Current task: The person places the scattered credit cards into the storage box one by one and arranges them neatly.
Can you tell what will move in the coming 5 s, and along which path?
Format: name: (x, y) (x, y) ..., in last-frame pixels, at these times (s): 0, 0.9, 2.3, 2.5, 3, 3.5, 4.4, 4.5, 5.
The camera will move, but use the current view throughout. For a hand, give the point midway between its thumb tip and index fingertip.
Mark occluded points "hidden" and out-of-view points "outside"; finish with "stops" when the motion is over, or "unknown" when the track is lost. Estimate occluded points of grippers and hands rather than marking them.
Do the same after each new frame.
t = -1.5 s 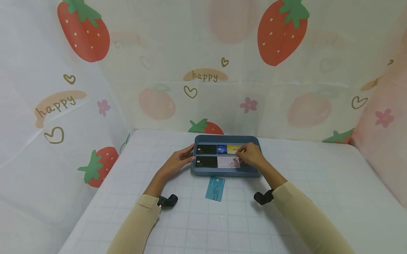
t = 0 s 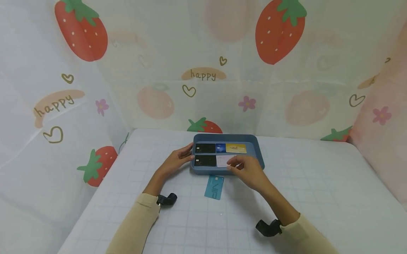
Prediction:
teal VIP card: (214, 187) (214, 187) (213, 189) (213, 190) (214, 194) (216, 195) (228, 199) (229, 200) (234, 201)
right hand: (224, 164) (212, 182) (210, 186) (210, 187) (211, 188) (211, 189) (226, 187) (227, 187) (232, 186)

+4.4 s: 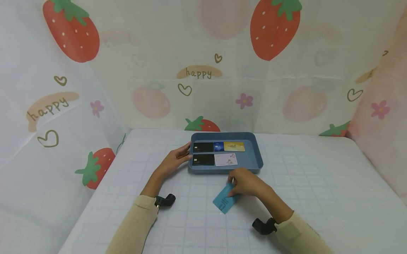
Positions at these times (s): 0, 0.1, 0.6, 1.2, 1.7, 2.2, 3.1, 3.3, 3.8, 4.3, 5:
teal VIP card: (226, 198) (228, 199) (233, 200) (230, 193) (228, 175) (231, 163) (234, 155) (234, 155) (233, 156) stops
right hand: (224, 186) (226, 187) (231, 185) (231, 180) (230, 166) (233, 155) (236, 147) (235, 147) (234, 148) (234, 149) (234, 152)

